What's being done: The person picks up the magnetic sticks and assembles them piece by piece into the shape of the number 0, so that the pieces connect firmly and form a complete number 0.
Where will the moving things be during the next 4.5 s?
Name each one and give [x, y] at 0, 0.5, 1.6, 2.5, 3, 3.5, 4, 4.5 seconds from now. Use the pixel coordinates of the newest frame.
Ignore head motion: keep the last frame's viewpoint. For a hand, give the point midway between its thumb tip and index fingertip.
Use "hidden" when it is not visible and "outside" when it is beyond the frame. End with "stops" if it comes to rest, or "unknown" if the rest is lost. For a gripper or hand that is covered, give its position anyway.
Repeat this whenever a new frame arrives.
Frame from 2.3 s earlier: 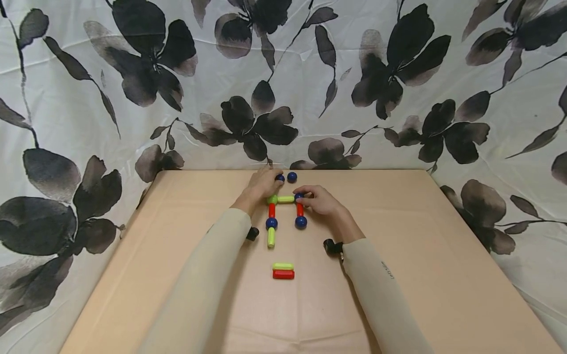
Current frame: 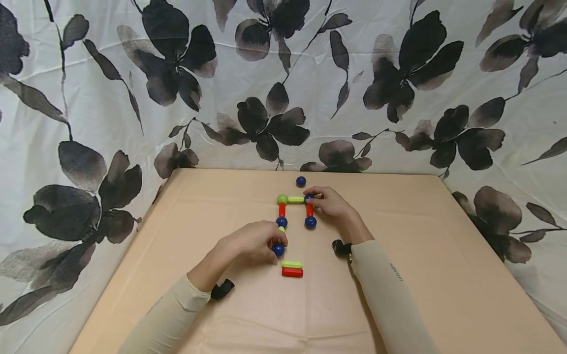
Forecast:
left hand: [280, 258] [282, 258] [281, 259] [282, 257] [283, 256] [285, 216] [286, 220] [286, 220]
right hand: [304, 197] [304, 197] [304, 198] [304, 198] [304, 198] [304, 197] [306, 194] [299, 246]

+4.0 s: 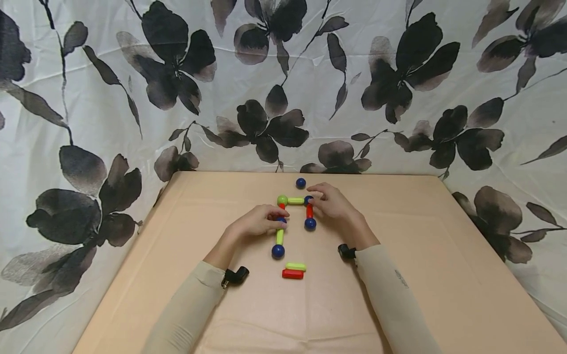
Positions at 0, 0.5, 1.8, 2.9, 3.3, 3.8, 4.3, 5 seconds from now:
lime green magnetic stick: [296, 266] [296, 266] [294, 254] stops
right hand: [306, 196] [299, 248] [296, 259] [297, 257] [295, 256] [288, 237] [296, 223] [296, 181]

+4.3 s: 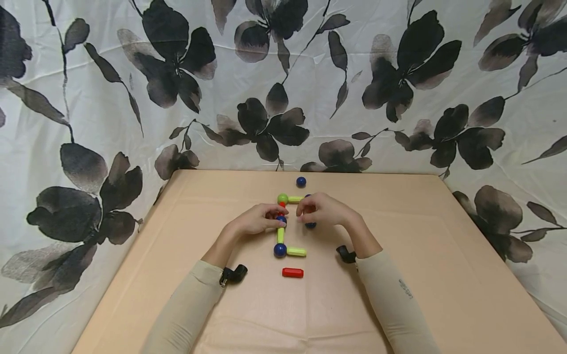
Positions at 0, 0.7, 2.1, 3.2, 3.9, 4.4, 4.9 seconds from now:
blue magnetic ball: [301, 182] [301, 182] [313, 247] hidden [313, 252] stops
red magnetic stick: [292, 272] [292, 272] [292, 272] [291, 275] [313, 230] [314, 236] [312, 235]
right hand: [296, 221] [296, 180] [311, 251] [288, 279] [305, 230] [306, 235] [305, 237]

